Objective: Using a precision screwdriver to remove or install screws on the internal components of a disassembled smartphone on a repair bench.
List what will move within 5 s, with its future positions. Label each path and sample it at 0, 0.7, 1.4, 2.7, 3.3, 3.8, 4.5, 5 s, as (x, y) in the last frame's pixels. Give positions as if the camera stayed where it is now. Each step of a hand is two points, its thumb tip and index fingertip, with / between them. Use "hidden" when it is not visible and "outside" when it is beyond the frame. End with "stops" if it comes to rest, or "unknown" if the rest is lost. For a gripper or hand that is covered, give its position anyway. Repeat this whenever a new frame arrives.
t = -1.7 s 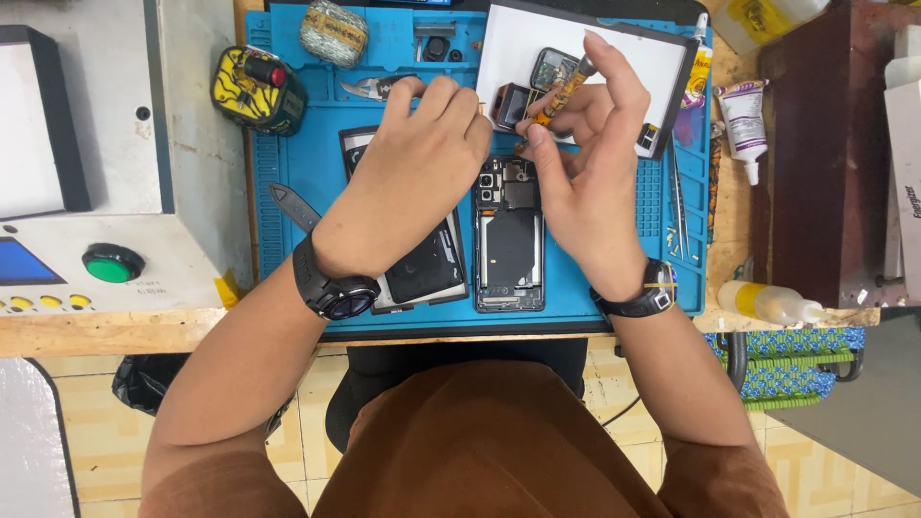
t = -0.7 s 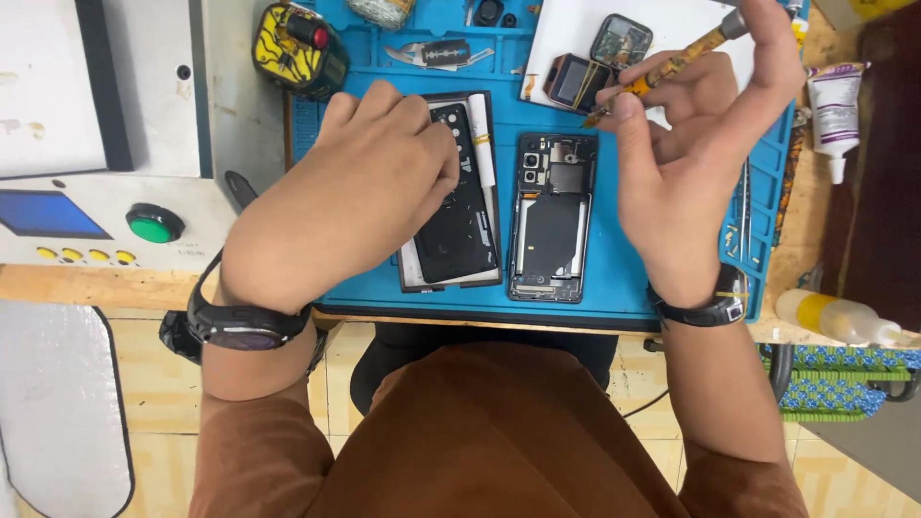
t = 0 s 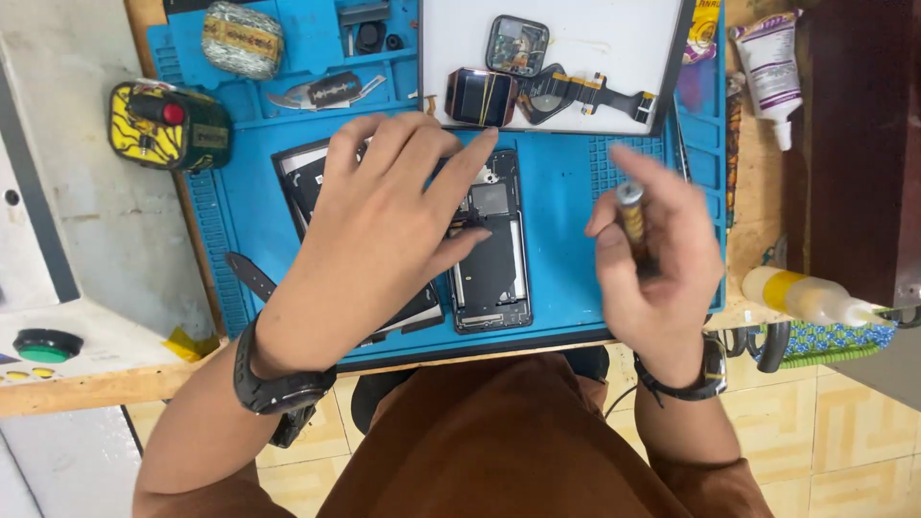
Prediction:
yellow patterned precision screwdriver: (633, 227) (541, 308) (657, 340) (589, 332) (522, 318) (518, 341) hidden hidden
left hand: (480, 226)/(485, 137) (459, 252)/(503, 130) (422, 182)/(454, 213) (407, 167)/(440, 213) (410, 168)/(435, 209) (422, 157)/(442, 201) (507, 437)/(519, 334) (526, 388)/(552, 346)
right hand: (609, 220)/(619, 159) (547, 275)/(524, 276) (645, 318)/(648, 332) (574, 313)/(619, 315) (521, 309)/(559, 327) (493, 334)/(544, 375) (531, 397)/(515, 402) (543, 438)/(501, 353)

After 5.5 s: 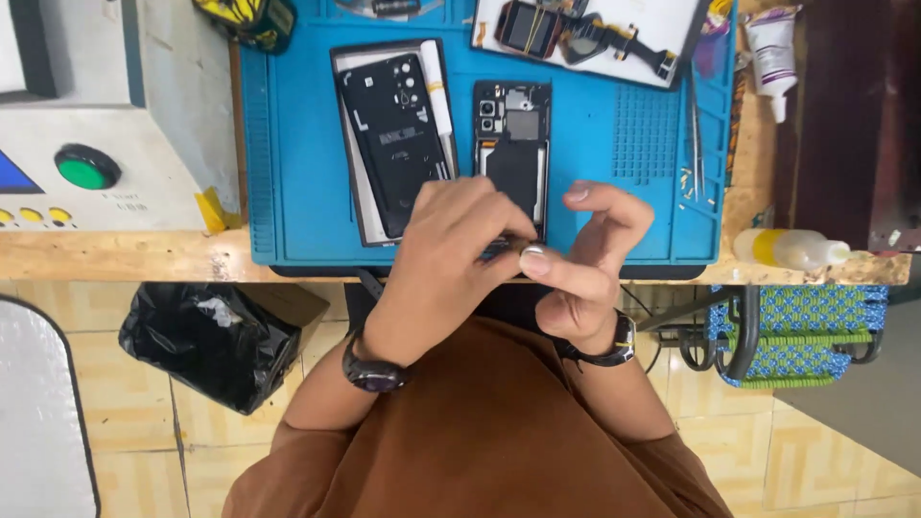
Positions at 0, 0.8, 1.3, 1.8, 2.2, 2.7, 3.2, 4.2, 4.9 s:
yellow patterned precision screwdriver: (515, 248) (538, 221) (554, 208) (587, 199) (609, 206) (600, 211) (596, 222) (591, 225) (585, 229)
left hand: (532, 231)/(517, 247) (473, 273)/(480, 253) (499, 229)/(495, 212) (504, 230)/(500, 212) (451, 203)/(450, 197) (420, 198)/(428, 171) (466, 216)/(482, 194) (538, 299)/(512, 228) (508, 306)/(497, 256)
right hand: (553, 294)/(531, 259) (530, 226)/(572, 226) (530, 219)/(585, 197) (560, 210)/(643, 183) (589, 215)/(666, 187) (575, 218)/(644, 200) (571, 223)/(641, 219) (631, 275)/(620, 227) (621, 279)/(623, 235)

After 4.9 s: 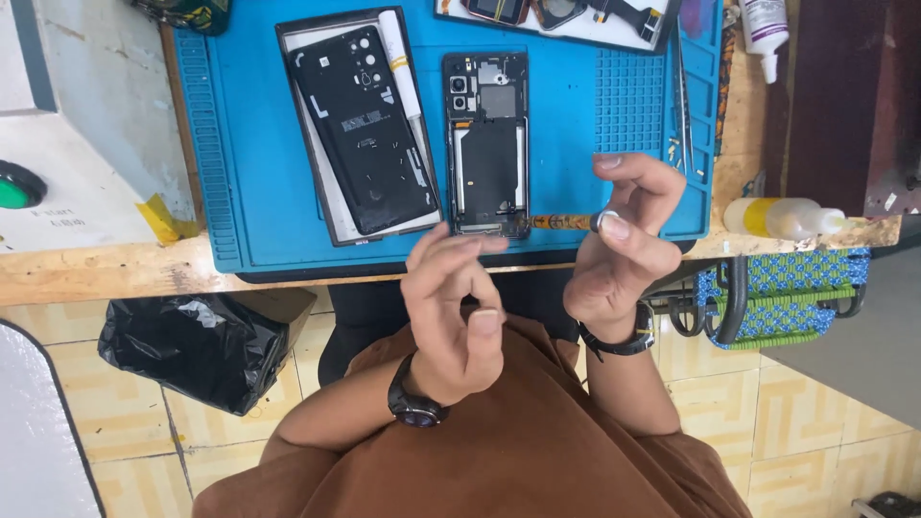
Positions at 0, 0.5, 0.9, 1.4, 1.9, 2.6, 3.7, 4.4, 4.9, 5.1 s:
yellow patterned precision screwdriver: (567, 222) (569, 209) (602, 200) (618, 193) (580, 207) (554, 219) hidden (547, 230) (535, 233) (552, 219)
left hand: (489, 310)/(475, 255) (503, 251)/(497, 231) (518, 223)/(511, 221) (500, 194)/(504, 218) (402, 199)/(391, 207) (369, 194)/(376, 179) (568, 234)/(570, 210) (480, 336)/(489, 302) (487, 250)/(485, 232) (498, 244)/(490, 225)
right hand: (608, 274)/(608, 227) (559, 225)/(613, 202) (573, 209)/(670, 183) (584, 202)/(686, 175) (553, 218)/(637, 192) (532, 227)/(594, 212) (595, 308)/(545, 245) (541, 261)/(577, 225) (517, 250)/(568, 226) (532, 238)/(593, 206)

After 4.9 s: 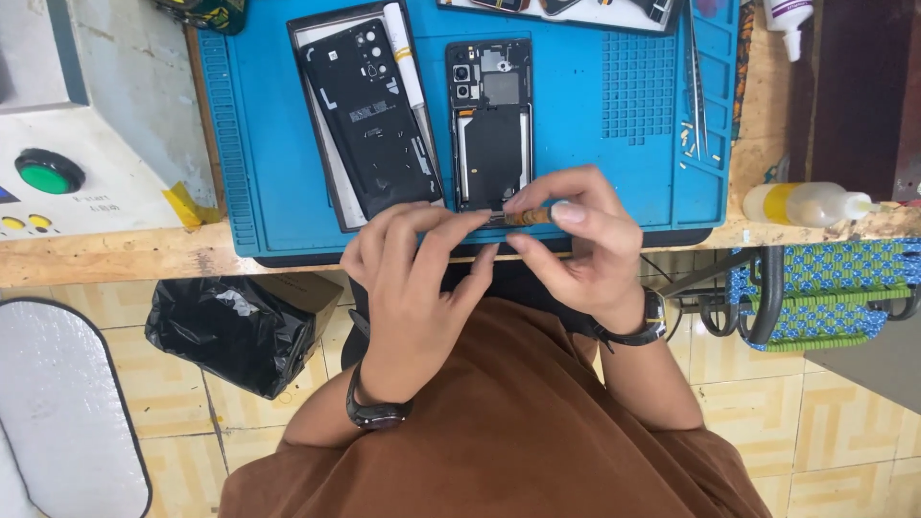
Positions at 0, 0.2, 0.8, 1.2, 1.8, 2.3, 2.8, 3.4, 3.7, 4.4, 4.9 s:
yellow patterned precision screwdriver: (530, 217) (547, 203) (615, 188) (600, 194) (589, 203) (575, 211) (663, 179) (660, 184) (657, 180) (647, 180) (598, 193)
left hand: (488, 237)/(484, 218) (500, 231)/(490, 211) (479, 194)/(498, 226) (481, 197)/(492, 214) (407, 179)/(423, 188) (431, 173)/(422, 171) (533, 214)/(530, 225) (528, 199)/(520, 216) (509, 216)/(510, 221) (529, 200)/(522, 219) (477, 264)/(484, 277)
right hand: (515, 236)/(558, 208) (531, 224)/(584, 188) (586, 201)/(669, 168) (574, 210)/(648, 179) (562, 216)/(633, 197) (542, 237)/(611, 208) (627, 185)/(749, 150) (626, 193)/(745, 161) (620, 190)/(739, 158) (615, 191)/(729, 158) (572, 204)/(645, 182)

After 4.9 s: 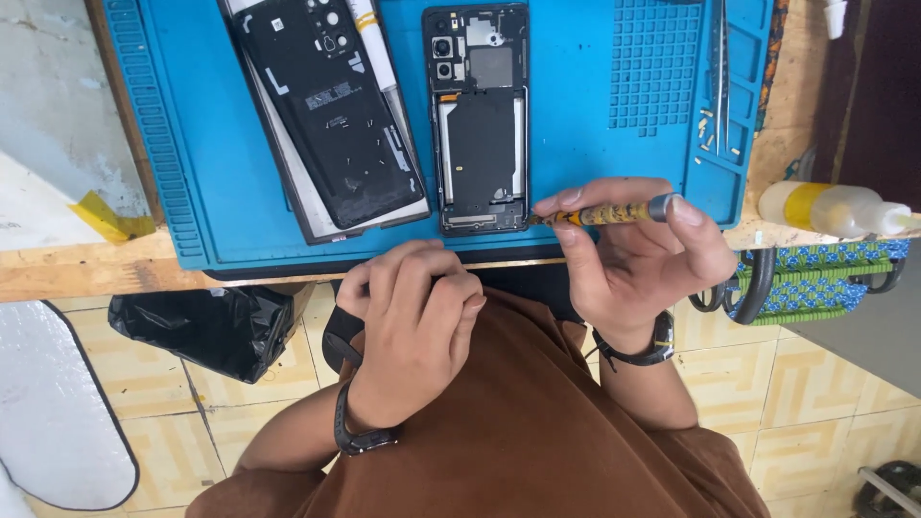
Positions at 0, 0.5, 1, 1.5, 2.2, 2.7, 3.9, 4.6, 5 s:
yellow patterned precision screwdriver: (607, 214) (602, 225) (578, 239) (568, 256) (583, 250) (597, 230) (667, 194) (540, 216) (530, 238)
left hand: (461, 279)/(469, 294) (469, 247)/(464, 245) (510, 261)/(580, 205) (587, 257)/(613, 231) (490, 284)/(512, 221) (441, 271)/(485, 224) (528, 195)/(516, 224) (310, 175)/(322, 190) (330, 184)/(339, 179)
right hand: (574, 219)/(671, 212) (570, 224)/(655, 232) (550, 238)/(601, 245) (615, 342)/(591, 258) (639, 294)/(631, 263) (582, 242)/(658, 237) (635, 196)/(769, 172) (519, 218)/(589, 218) (498, 233)/(569, 251)

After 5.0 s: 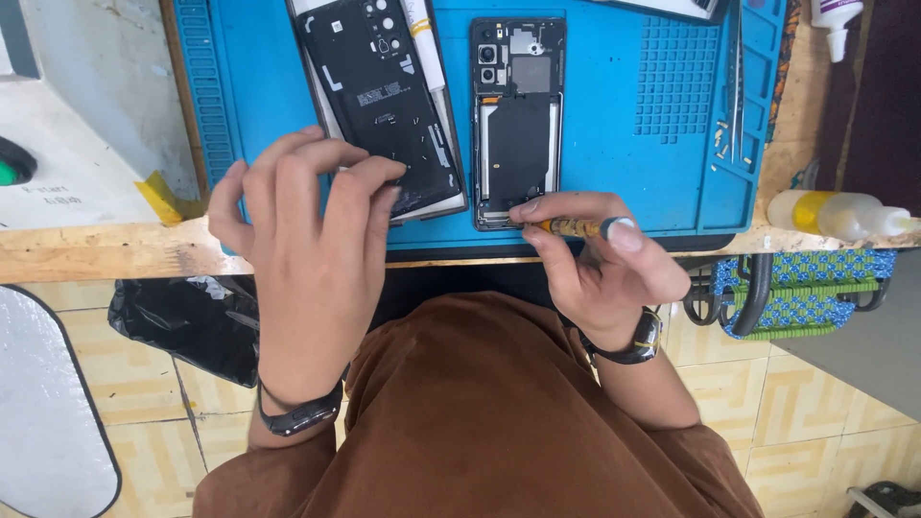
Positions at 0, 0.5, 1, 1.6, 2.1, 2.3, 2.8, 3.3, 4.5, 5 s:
yellow patterned precision screwdriver: (573, 227) (547, 223) hidden hidden (522, 262) (537, 257) (564, 227) (615, 205) (579, 214) (576, 217)
left hand: (378, 177)/(389, 171) (378, 209)/(355, 225) (547, 308)/(533, 171) (490, 472)/(485, 220) (414, 401)/(445, 309) (500, 400)/(479, 234) (499, 235)/(490, 214) (486, 208)/(491, 231) (431, 183)/(441, 215) (464, 212)/(463, 216)
right hand: (536, 226)/(617, 235) (533, 226)/(577, 212) (499, 286)/(507, 256) (562, 349)/(512, 270) (562, 354)/(535, 267) (538, 320)/(558, 262) (541, 230)/(613, 224) (584, 212)/(699, 186) (552, 217)/(638, 205) (553, 223)/(637, 208)

